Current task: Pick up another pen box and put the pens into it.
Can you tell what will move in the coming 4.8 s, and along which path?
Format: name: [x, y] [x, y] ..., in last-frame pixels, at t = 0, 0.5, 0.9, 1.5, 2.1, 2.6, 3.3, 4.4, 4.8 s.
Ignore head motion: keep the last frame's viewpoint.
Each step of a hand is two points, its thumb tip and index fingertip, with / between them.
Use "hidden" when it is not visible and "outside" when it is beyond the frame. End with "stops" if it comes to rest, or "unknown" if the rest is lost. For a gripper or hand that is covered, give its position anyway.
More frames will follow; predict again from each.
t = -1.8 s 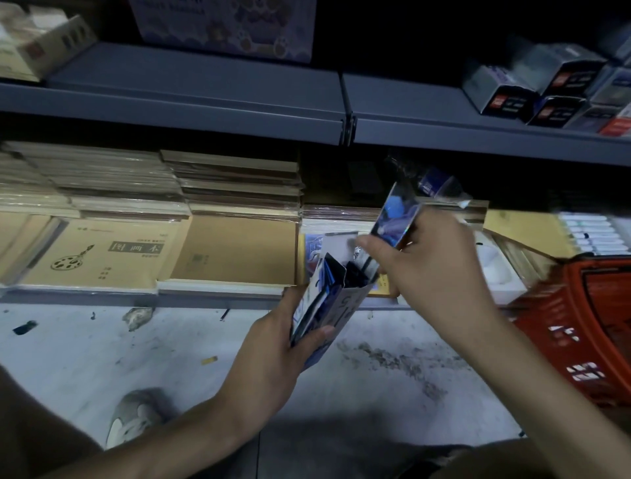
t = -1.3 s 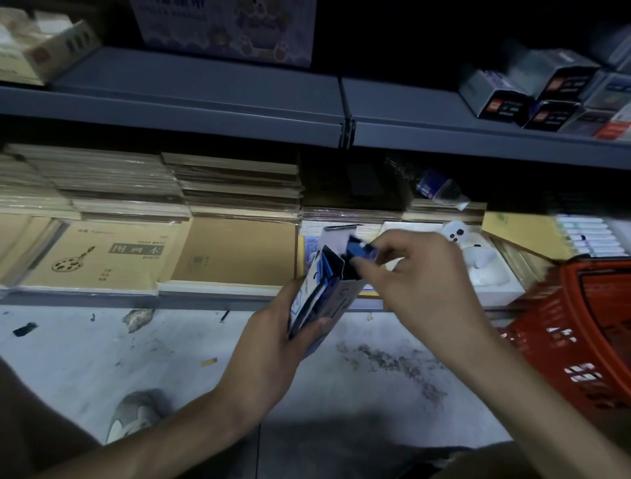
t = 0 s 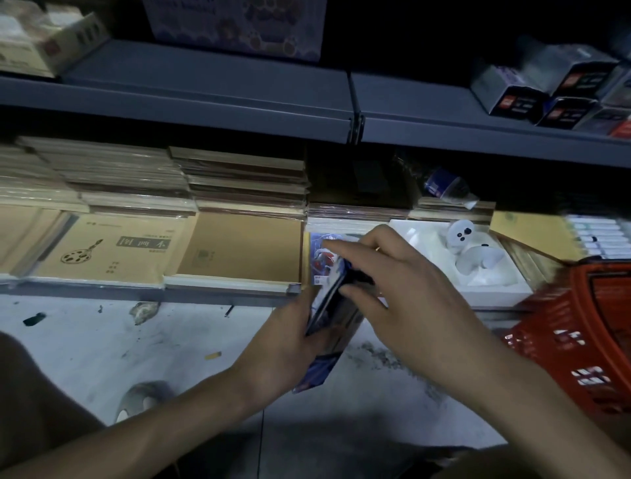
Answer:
blue and silver pen refill box: [333, 331] [350, 340] [351, 346] [351, 346] [355, 359] [337, 333] [347, 294] [343, 265] [352, 263]
bunch of pen refill packets: [322, 301] [329, 326] [331, 327] [332, 321] [329, 334] [315, 303] [324, 291] [318, 284] [327, 285]
pen refill packet: hidden [335, 319] [340, 310] [354, 276] [367, 248] [437, 215] [411, 231] [364, 252] [366, 258]
left hand: [337, 325]/[340, 295] [345, 343]/[345, 314] [353, 343]/[359, 305] [349, 346]/[358, 318] [356, 355]/[365, 334] [329, 325]/[336, 298] [331, 309]/[333, 276] [317, 306]/[315, 265] [319, 310]/[321, 263]
right hand: [348, 285]/[324, 246] [352, 320]/[352, 316] [360, 302]/[381, 294] [377, 248]/[388, 237] [380, 238]/[380, 233] [470, 174]/[481, 184] [463, 193]/[465, 190] [361, 260]/[376, 297] [368, 258]/[368, 292]

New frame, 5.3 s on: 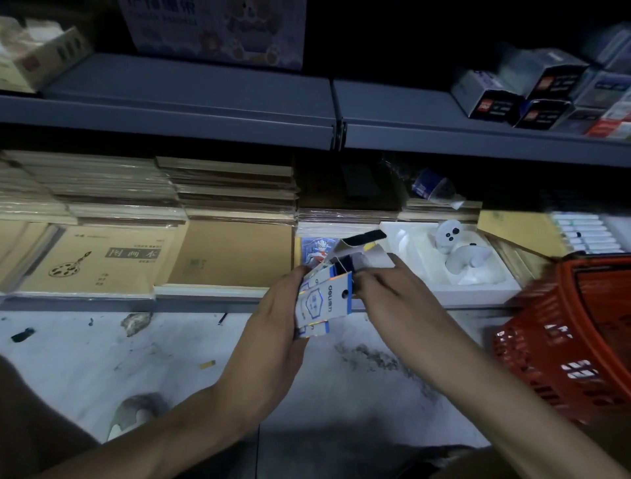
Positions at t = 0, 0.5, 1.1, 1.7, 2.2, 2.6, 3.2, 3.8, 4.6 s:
blue and silver pen refill box: [347, 272] [335, 288] [368, 399] [348, 366] [348, 376] [347, 338] [322, 310] [327, 285] [332, 284]
bunch of pen refill packets: [321, 298] [309, 275] [325, 381] [324, 345] [320, 350] [323, 311] [303, 289] stops
pen refill packet: hidden hidden [342, 335] [343, 287] [338, 285] [353, 248] [424, 206] [425, 200] [416, 206]
left hand: [307, 320]/[311, 269] [321, 296]/[318, 261] [365, 382]/[369, 358] [348, 348]/[355, 323] [353, 353]/[363, 323] [348, 323]/[356, 296] [311, 310]/[311, 280] [311, 308]/[306, 268] [308, 309]/[309, 272]
right hand: [363, 275]/[350, 304] [379, 262]/[361, 258] [358, 285]/[344, 282] [374, 235]/[367, 241] [336, 284]/[346, 276] [353, 241]/[361, 230] [437, 190]/[445, 194] [436, 181]/[440, 195] [423, 188]/[428, 205]

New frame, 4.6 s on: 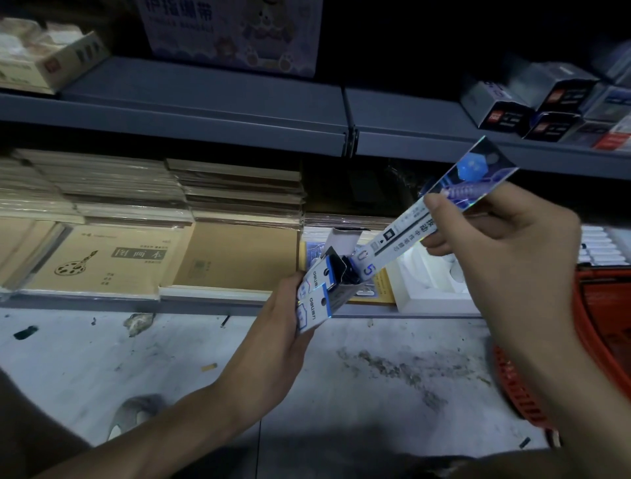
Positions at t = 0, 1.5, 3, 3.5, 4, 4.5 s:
blue and silver pen refill box: [340, 289] [347, 276] [353, 262] [361, 266] [341, 332] [352, 349]
bunch of pen refill packets: [314, 295] [316, 296] [322, 289] [329, 291] [322, 293] [336, 321]
pen refill packet: [429, 214] [405, 234] [364, 256] hidden hidden hidden
left hand: [316, 314]/[317, 277] [315, 319]/[318, 271] [318, 311]/[320, 260] [325, 313]/[326, 262] [337, 315]/[339, 281] [351, 330]/[356, 294]
right hand: [436, 197]/[440, 214] [398, 228]/[412, 249] [370, 269]/[360, 285] [369, 285]/[346, 279] [372, 261]/[363, 268] [361, 298]/[346, 288]

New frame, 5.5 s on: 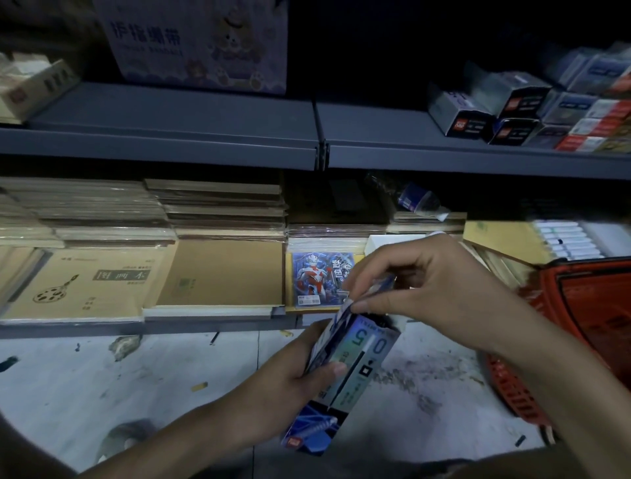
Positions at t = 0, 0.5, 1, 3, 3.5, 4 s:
blue and silver pen refill box: [344, 378] [336, 367] [338, 380] [321, 316] [325, 310] [329, 288]
bunch of pen refill packets: [323, 346] [317, 334] [314, 346] [300, 299] [304, 300] [314, 311]
pen refill packet: [347, 309] [359, 268] [348, 282] [431, 216] [421, 227] [414, 240]
left hand: [342, 359]/[351, 319] [335, 346]/[336, 307] [337, 356]/[346, 323] [307, 318]/[304, 283] [308, 319]/[302, 281] [312, 332]/[306, 285]
right hand: [355, 310]/[358, 298] [361, 269]/[366, 241] [332, 299]/[367, 256] [479, 182]/[483, 191] [439, 195]/[460, 179] [451, 205]/[448, 201]

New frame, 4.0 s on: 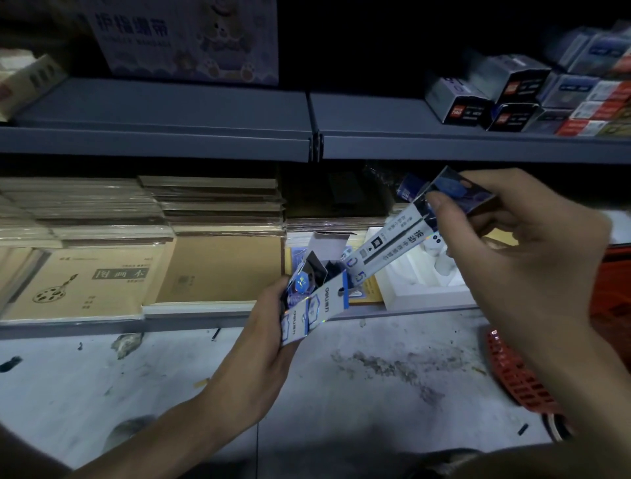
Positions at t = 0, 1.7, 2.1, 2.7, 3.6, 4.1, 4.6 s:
blue and silver pen refill box: [325, 281] [325, 280] [326, 277] [328, 273] [321, 355] [326, 336] [312, 331]
bunch of pen refill packets: [311, 304] hidden hidden [314, 301] [298, 307] [316, 299] [302, 297]
right hand: [447, 192]/[444, 188] [340, 302]/[316, 301] unknown

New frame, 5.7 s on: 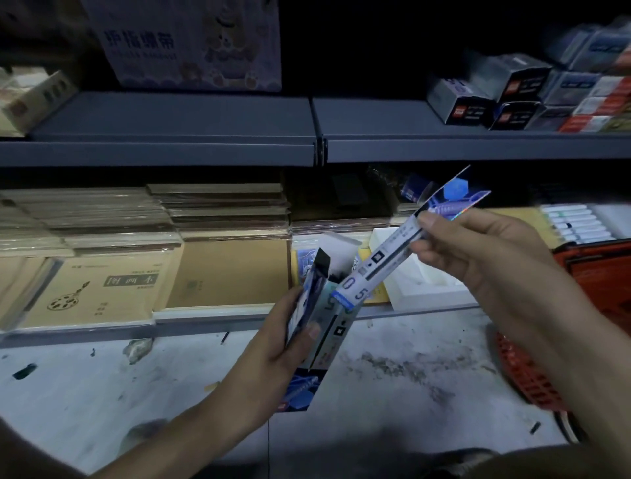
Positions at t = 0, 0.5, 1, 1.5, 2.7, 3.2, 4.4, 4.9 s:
blue and silver pen refill box: [319, 341] [323, 306] [331, 289] [332, 279] [351, 270] [339, 276] [353, 276] [342, 287]
bunch of pen refill packets: [306, 301] [297, 299] [300, 307] [298, 306] [313, 295] [313, 306] [314, 309] [314, 286]
pen refill packet: [404, 242] [444, 208] [432, 224] [439, 227] [397, 246] [368, 261] hidden hidden
left hand: [316, 322]/[314, 281] [311, 310]/[311, 267] [303, 321]/[308, 271] [307, 314]/[306, 269] [315, 308]/[314, 258] [303, 320]/[302, 262] [307, 311]/[314, 260] [320, 306]/[320, 263]
right hand: [427, 220]/[421, 229] [464, 189]/[465, 198] [436, 206]/[459, 215] [416, 203]/[447, 220] [370, 250]/[388, 265] [362, 273]/[364, 314] [364, 299]/[364, 318] [365, 287]/[389, 315]

